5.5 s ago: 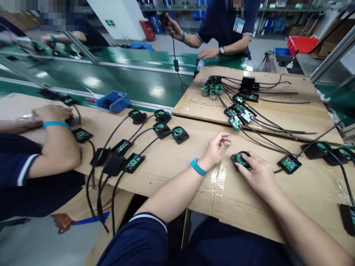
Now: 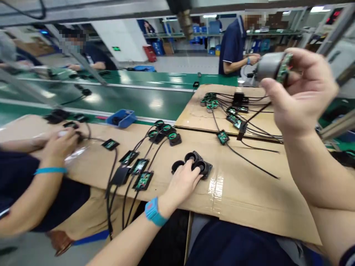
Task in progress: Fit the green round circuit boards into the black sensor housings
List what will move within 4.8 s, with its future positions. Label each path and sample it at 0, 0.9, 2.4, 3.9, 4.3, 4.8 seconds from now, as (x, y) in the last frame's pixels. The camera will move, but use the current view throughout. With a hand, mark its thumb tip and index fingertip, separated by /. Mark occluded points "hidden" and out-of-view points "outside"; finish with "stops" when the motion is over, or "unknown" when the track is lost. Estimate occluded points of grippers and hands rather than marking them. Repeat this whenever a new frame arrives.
green round circuit board with cabled module: hidden (248, 183) (247, 172) (247, 177) (282, 163) (285, 146)
black sensor housing: (203, 169) (234, 167) (247, 176) (247, 180) (279, 164) (286, 151)
black sensor housing: (192, 159) (203, 153) stops
black sensor housing: (178, 168) (188, 162) stops
left hand: (199, 176)/(196, 175) (237, 169)/(229, 161) (241, 174)/(246, 165) (248, 181)/(246, 166) (277, 167)/(281, 155) (237, 155)/(230, 144)

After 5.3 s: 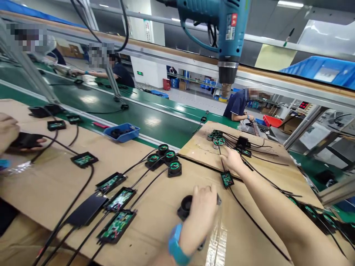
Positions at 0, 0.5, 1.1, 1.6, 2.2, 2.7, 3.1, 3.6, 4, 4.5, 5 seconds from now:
green round circuit board with cabled module: (219, 143) (221, 143) (301, 211) (277, 218) (259, 218) (242, 220) (238, 218) (236, 214) (242, 222) (230, 234) (229, 237)
black sensor housing: (214, 198) (237, 234) (236, 217) (228, 207) (233, 212) (240, 222) (235, 221) (236, 219) (242, 226) (225, 235) (224, 237)
left hand: (215, 207)/(218, 197) (234, 238)/(239, 223) (243, 228)/(238, 211) (237, 217)/(230, 199) (243, 222)/(238, 205) (243, 225)/(246, 212) (238, 223)/(242, 210) (238, 225)/(238, 207) (245, 237)/(243, 214) outside/(217, 221) (228, 263)/(227, 231)
right hand: (222, 156)/(226, 148) (219, 144)/(223, 140) (305, 228)/(308, 203) (278, 228)/(278, 211) (258, 227)/(262, 208) (243, 232)/(249, 214) (240, 229)/(241, 211) (240, 233)/(242, 202) (253, 243)/(249, 219) (226, 253)/(230, 237) (226, 252)/(230, 240)

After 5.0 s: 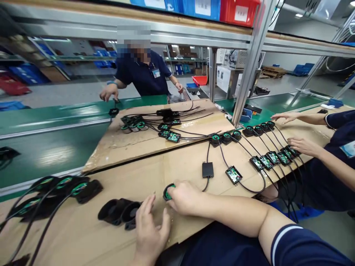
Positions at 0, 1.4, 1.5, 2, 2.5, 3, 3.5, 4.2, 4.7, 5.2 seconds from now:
green round circuit board with cabled module: (215, 138) (215, 138) (215, 138) (215, 138) (215, 138) (228, 133) (239, 131) stops
green round circuit board with cabled module: (169, 192) (194, 147) (195, 147) (203, 141) (205, 140) (216, 138) (227, 134) stops
black sensor housing: (168, 194) (194, 149) (195, 149) (204, 143) (208, 142) (219, 139) (229, 135) stops
left hand: (168, 208)/(153, 194) (196, 150)/(194, 141) (197, 150)/(195, 140) (207, 145)/(202, 138) (210, 143)/(207, 137) (221, 141)/(218, 135) (229, 138)/(227, 131) (232, 162)/(225, 157) (242, 174)/(238, 160) (249, 163)/(246, 153)
right hand: (164, 203)/(170, 193) (214, 223)/(223, 227) (217, 221)/(226, 225) (240, 199)/(242, 199) (222, 184)/(222, 171) (237, 177)/(236, 166) (237, 172)/(237, 163) (237, 167)/(234, 162) (249, 171)/(248, 169) (255, 165)/(253, 161)

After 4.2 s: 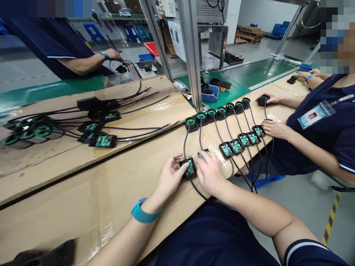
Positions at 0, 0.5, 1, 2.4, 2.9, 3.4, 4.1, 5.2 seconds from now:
black sensor housing: outside outside outside outside outside (50, 212) (59, 205) (71, 212)
green round circuit board with cabled module: hidden hidden hidden (36, 129) (36, 129) (36, 129) (32, 132) (117, 185)
left hand: (189, 162)/(183, 155) (204, 171)/(200, 155) (214, 155)/(212, 144) (221, 164)/(213, 148) (78, 250)/(44, 241) (80, 201)/(57, 188) (86, 203)/(61, 189) (94, 204)/(72, 202)
right hand: (196, 167)/(193, 160) (213, 166)/(213, 162) (220, 156)/(219, 152) (231, 171)/(231, 161) (206, 169)/(204, 156) (35, 141)/(34, 132) (31, 140)/(30, 131) (115, 192)/(112, 187)

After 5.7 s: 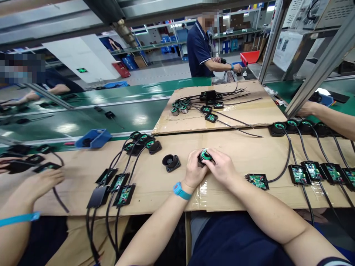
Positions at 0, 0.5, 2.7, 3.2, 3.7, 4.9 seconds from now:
black sensor housing: (204, 158) (207, 158) hidden (34, 186) (114, 151) (114, 151)
green round circuit board with cabled module: (206, 155) (207, 156) hidden (23, 184) (110, 148) (110, 148)
green round circuit board with cabled module: (184, 108) (184, 108) (184, 108) (184, 108) (184, 108) (188, 139)

